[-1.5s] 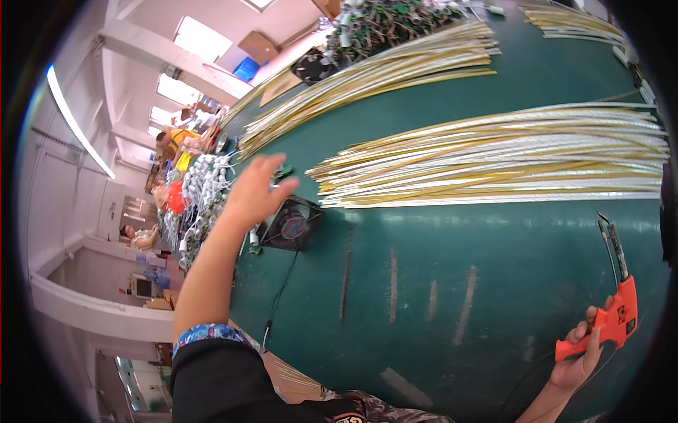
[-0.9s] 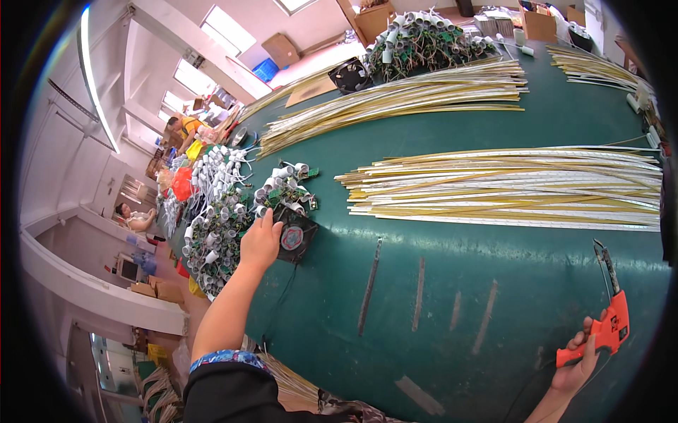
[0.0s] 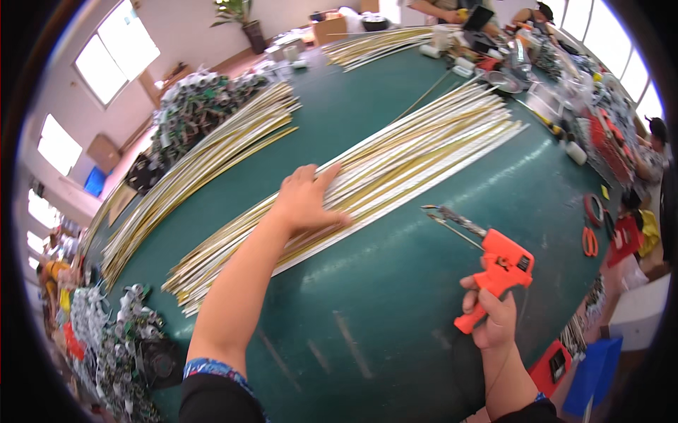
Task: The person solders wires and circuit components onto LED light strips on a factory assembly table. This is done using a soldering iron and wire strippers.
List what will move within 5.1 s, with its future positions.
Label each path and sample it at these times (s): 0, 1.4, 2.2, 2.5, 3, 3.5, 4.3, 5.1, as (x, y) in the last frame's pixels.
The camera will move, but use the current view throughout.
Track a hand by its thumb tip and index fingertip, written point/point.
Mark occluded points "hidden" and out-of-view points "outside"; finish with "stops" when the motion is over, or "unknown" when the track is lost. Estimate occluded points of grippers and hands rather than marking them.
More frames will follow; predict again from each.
orange soldering gun: (502, 262) (521, 269) (519, 259) (523, 261) (511, 267) (522, 267) (524, 248) (527, 255)
bundle of white and yellow LED strips: (355, 180) (325, 219) (330, 226) (324, 226) stops
long white LED strip: hidden hidden hidden hidden (356, 279) (356, 279) (334, 277) (339, 306)
left hand: (342, 219)/(328, 165) (343, 241)/(332, 193) (224, 278)/(208, 253) (204, 312)/(192, 296) (212, 310)/(204, 311) (222, 303)/(215, 298) (195, 312)/(187, 306) (199, 343)/(197, 339)
right hand: (485, 293)/(483, 271) (499, 297)/(501, 261) (496, 284)/(494, 267) (498, 285)/(496, 268) (486, 298)/(484, 277) (493, 294)/(494, 276) (498, 273)/(499, 259) (501, 274)/(503, 260)

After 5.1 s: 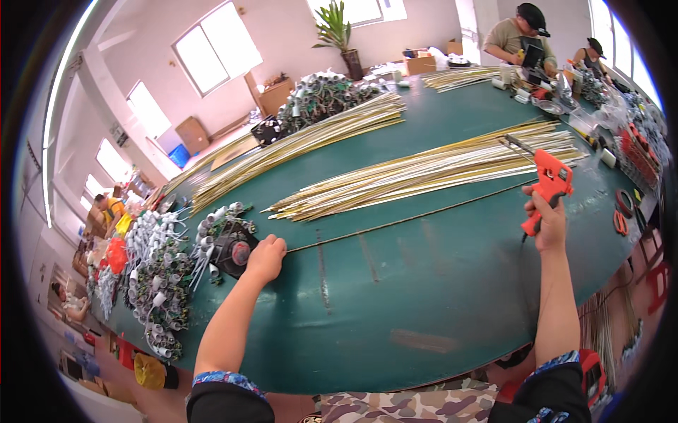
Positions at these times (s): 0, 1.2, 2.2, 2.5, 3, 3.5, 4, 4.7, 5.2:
long white LED strip: (424, 216) (413, 230) (471, 274) stops
long white LED strip: hidden hidden hidden hidden hidden hidden hidden (431, 194) (352, 153)
left hand: (282, 254)/(281, 251) (285, 292)/(284, 294) (332, 310)/(325, 308) (327, 266)/(317, 262) (306, 217)/(303, 214) (307, 224)/(303, 220) (306, 211)/(305, 210) (305, 247)/(302, 259) (253, 236)/(255, 242)

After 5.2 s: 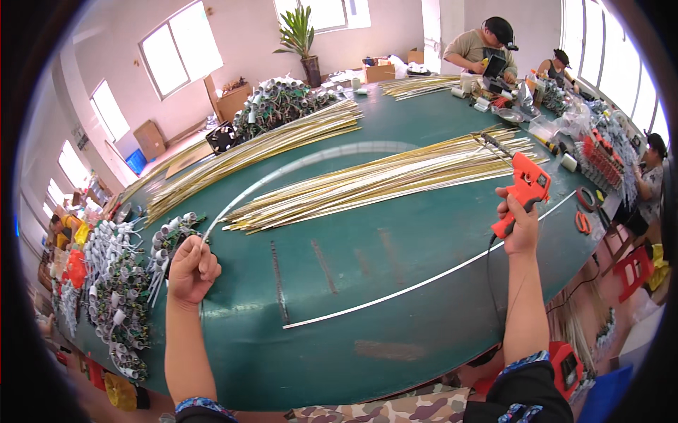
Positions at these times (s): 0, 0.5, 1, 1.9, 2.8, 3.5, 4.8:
long white LED strip: (312, 159) (386, 223) (404, 247) (427, 282) stops
left hand: (210, 249)/(211, 255) (234, 298)/(232, 302) (263, 306)/(268, 305) (277, 269)/(268, 264) (269, 211)/(270, 208) (274, 304)/(279, 303) (251, 215)/(249, 216)
right hand: (511, 197)/(512, 189) (527, 192)/(528, 180) (526, 190)/(525, 176) (523, 194)/(523, 178) (519, 193)/(519, 183) (523, 191)/(521, 180) (523, 194)/(523, 178)

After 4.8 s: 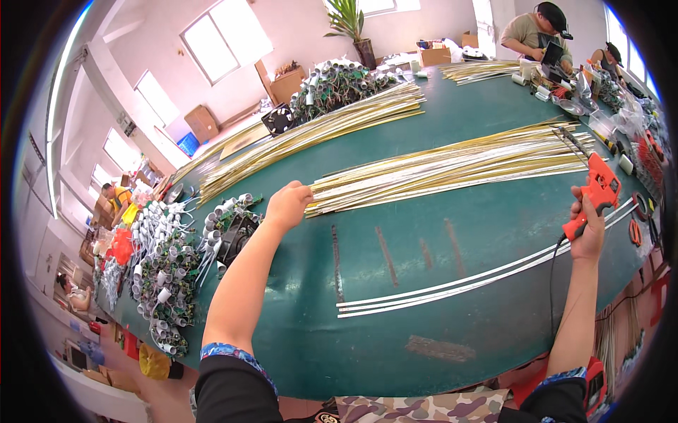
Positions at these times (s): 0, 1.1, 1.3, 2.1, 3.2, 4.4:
orange soldering gun: (601, 186) (631, 199) (628, 201) (621, 190) stops
long white LED strip: hidden (442, 170) (473, 212) (469, 264) (473, 268) (473, 268)
left hand: (310, 198)/(308, 199) (266, 261)/(262, 267) (314, 279)/(311, 284) (332, 292)/(334, 292) (333, 250)/(325, 247) (308, 276)/(312, 272)
right hand: (587, 196)/(587, 179) (619, 204)/(619, 186) (617, 203)/(615, 187) (611, 195)/(607, 180) stops

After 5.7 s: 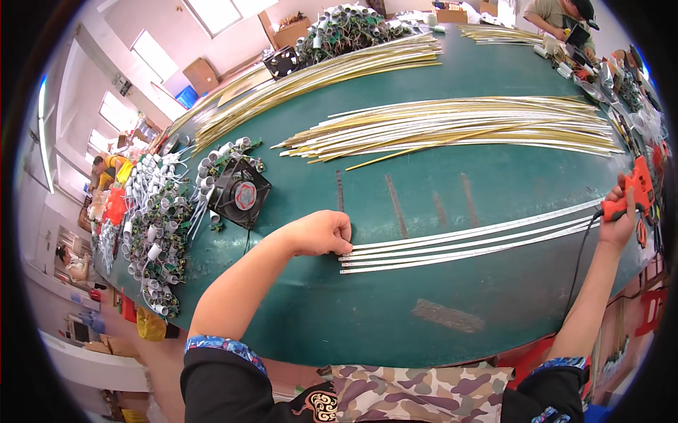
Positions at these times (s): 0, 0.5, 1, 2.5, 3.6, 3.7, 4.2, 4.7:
long white LED strip: hidden hidden (497, 147) (489, 216) stops
long white LED strip: hidden hidden hidden hidden (491, 199) (490, 206) (484, 215) (482, 214)
left hand: (350, 248)/(345, 246) (355, 168)/(350, 164) (335, 190)/(338, 196) (327, 153)/(325, 153) (336, 229)/(337, 230) (343, 234)/(345, 235) (357, 239)/(345, 233) (351, 233)/(337, 230)

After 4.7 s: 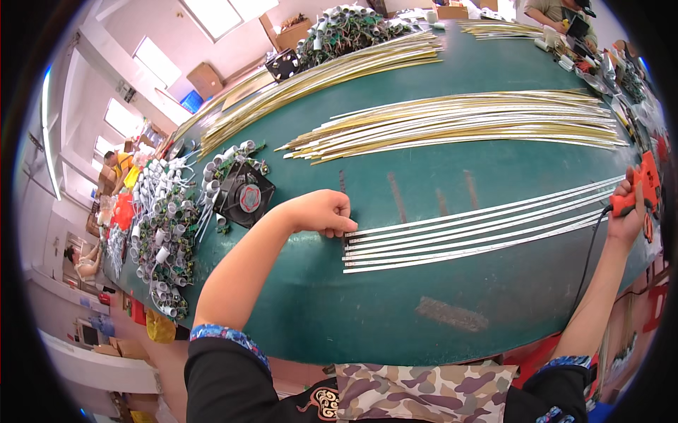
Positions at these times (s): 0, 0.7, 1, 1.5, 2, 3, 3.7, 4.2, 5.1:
long white LED strip: hidden hidden hidden hidden hidden (477, 187) (487, 203) stops
left hand: (354, 233)/(339, 230) (351, 242)/(347, 240) (348, 238)/(346, 235) (346, 237)/(334, 230) (318, 166)/(317, 164) (309, 213)/(312, 218) (352, 228)/(344, 227) (352, 222)/(335, 217) (316, 173)/(314, 178)

